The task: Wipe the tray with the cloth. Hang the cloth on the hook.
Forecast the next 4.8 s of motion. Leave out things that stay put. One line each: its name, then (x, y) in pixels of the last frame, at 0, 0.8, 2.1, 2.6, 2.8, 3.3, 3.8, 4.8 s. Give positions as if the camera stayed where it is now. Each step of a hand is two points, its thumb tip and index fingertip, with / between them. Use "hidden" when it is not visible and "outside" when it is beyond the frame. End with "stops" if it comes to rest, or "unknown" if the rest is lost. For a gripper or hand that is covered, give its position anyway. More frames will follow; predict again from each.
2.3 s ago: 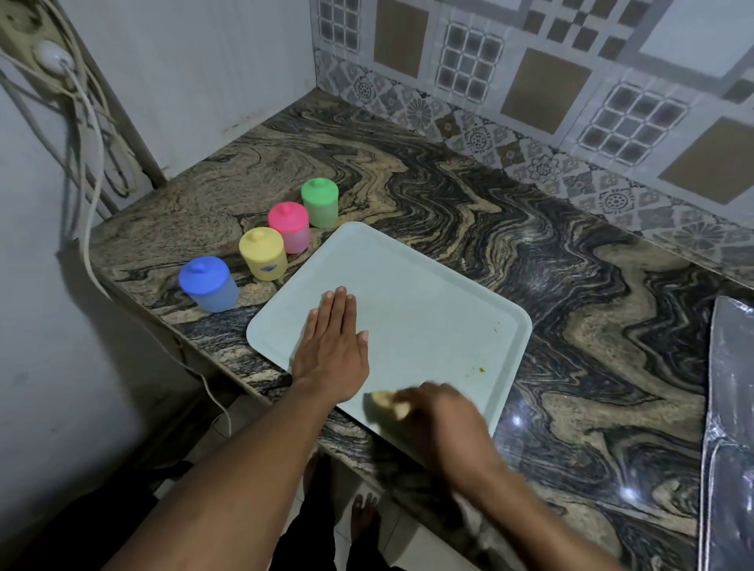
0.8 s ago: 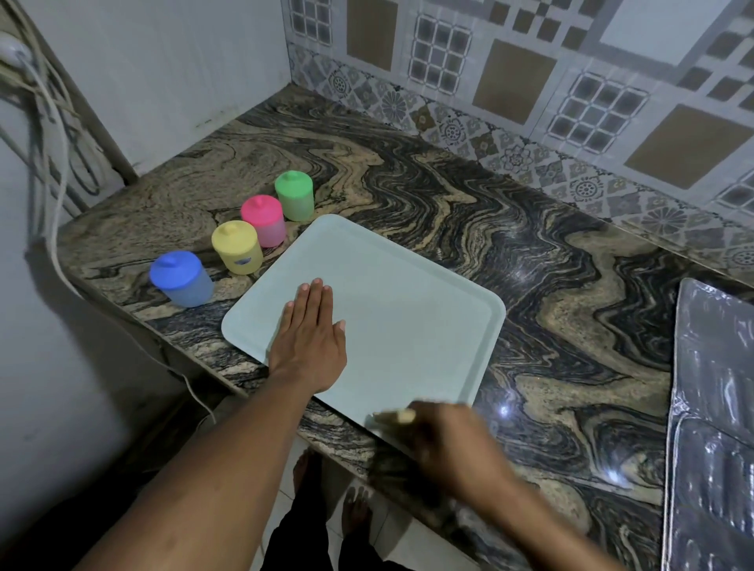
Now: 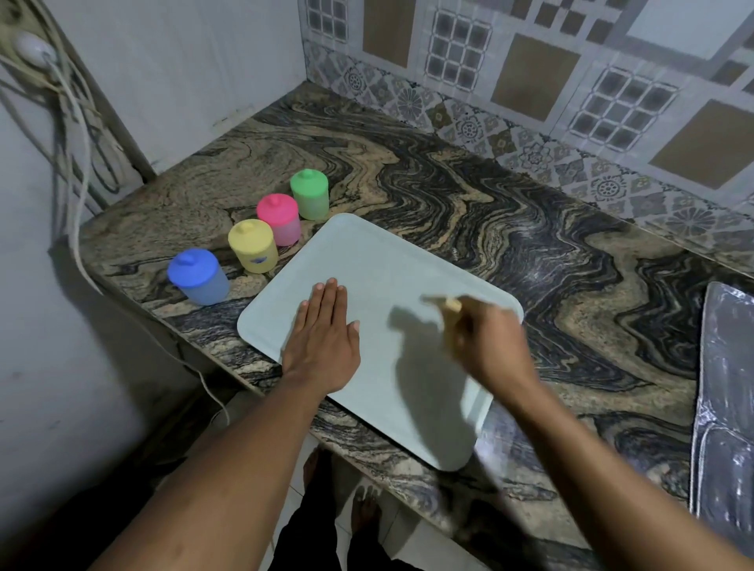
yellow cloth: (449, 310) (419, 250) (343, 291) (328, 344) (362, 302) (342, 219) (278, 180) outside
left hand: (351, 318)/(336, 282) (281, 307)/(269, 284) (264, 304)/(256, 307) (260, 303)/(255, 306) (263, 295)/(258, 294) (263, 152)/(286, 184) (202, 119)/(200, 116) outside
right hand: (461, 324)/(453, 324) (429, 263)/(423, 260) (329, 301)/(328, 310) (309, 337)/(305, 343) (346, 296)/(330, 284) (324, 201)/(323, 186) (194, 84)/(204, 129) outside

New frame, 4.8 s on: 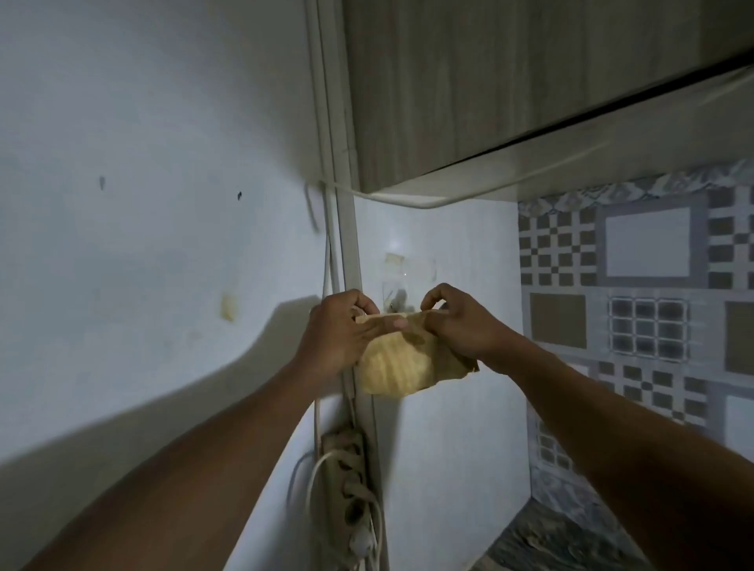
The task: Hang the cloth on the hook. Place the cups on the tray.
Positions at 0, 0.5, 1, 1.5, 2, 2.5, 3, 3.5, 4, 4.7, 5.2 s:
yellow cloth: (406, 357) (402, 334) (406, 347) (413, 344) (403, 352) stops
left hand: (412, 321)/(380, 320) (377, 312)/(387, 296) (395, 354)/(397, 327) (393, 361)/(393, 336) (453, 543)/(443, 501) outside outside outside outside outside outside
right hand: (425, 312)/(421, 309) (422, 306)/(400, 300) (425, 326)/(405, 323) (434, 331)/(427, 313) (490, 498)/(465, 485) outside outside outside outside outside outside

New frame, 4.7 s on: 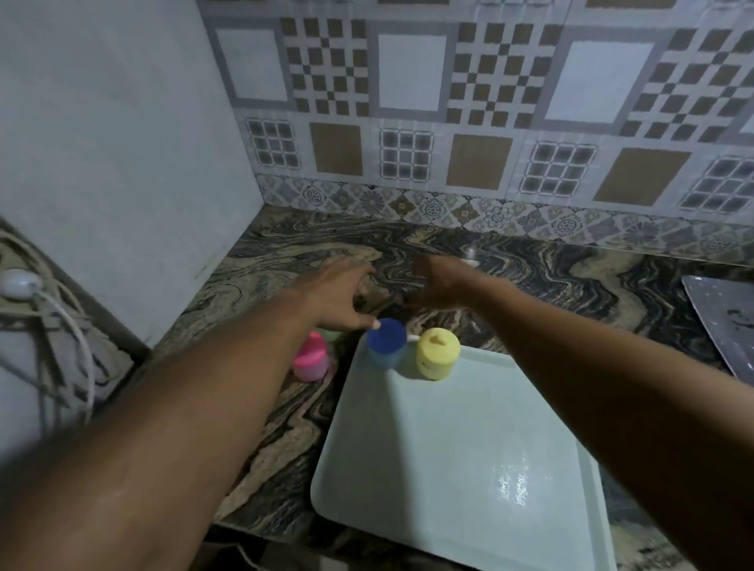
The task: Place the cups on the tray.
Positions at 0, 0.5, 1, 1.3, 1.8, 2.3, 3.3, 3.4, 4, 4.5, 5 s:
pale green tray: (462, 450) (462, 450) (462, 450) (462, 450) (462, 450) (462, 450) (451, 434) (451, 435) (437, 352) (446, 294) (449, 278)
pink lidded cup: (310, 357) (302, 352) (296, 333) (331, 291) (510, 349) (512, 370) (517, 384) stops
green lidded cup: (329, 334) (313, 319) (318, 300) (379, 263) (570, 344) (563, 378) (576, 397) stops
left hand: (379, 325)/(373, 265) (316, 380)/(312, 330) (303, 356)/(299, 312) (339, 312)/(332, 269) (508, 371)/(498, 327) (497, 387)/(504, 339) (390, 501)/(399, 447) (395, 512)/(397, 446) (408, 424)/(393, 372) (412, 333)/(405, 299) (416, 310)/(409, 281)
right hand: (395, 300)/(414, 274) (332, 329)/(312, 293) (324, 314)/(323, 272) (373, 274)/(385, 241) (549, 354)/(559, 317) (544, 393)/(556, 349) outside/(453, 482) outside/(452, 478) (453, 439)/(441, 383) (445, 354)/(445, 316) (447, 335)/(445, 296)

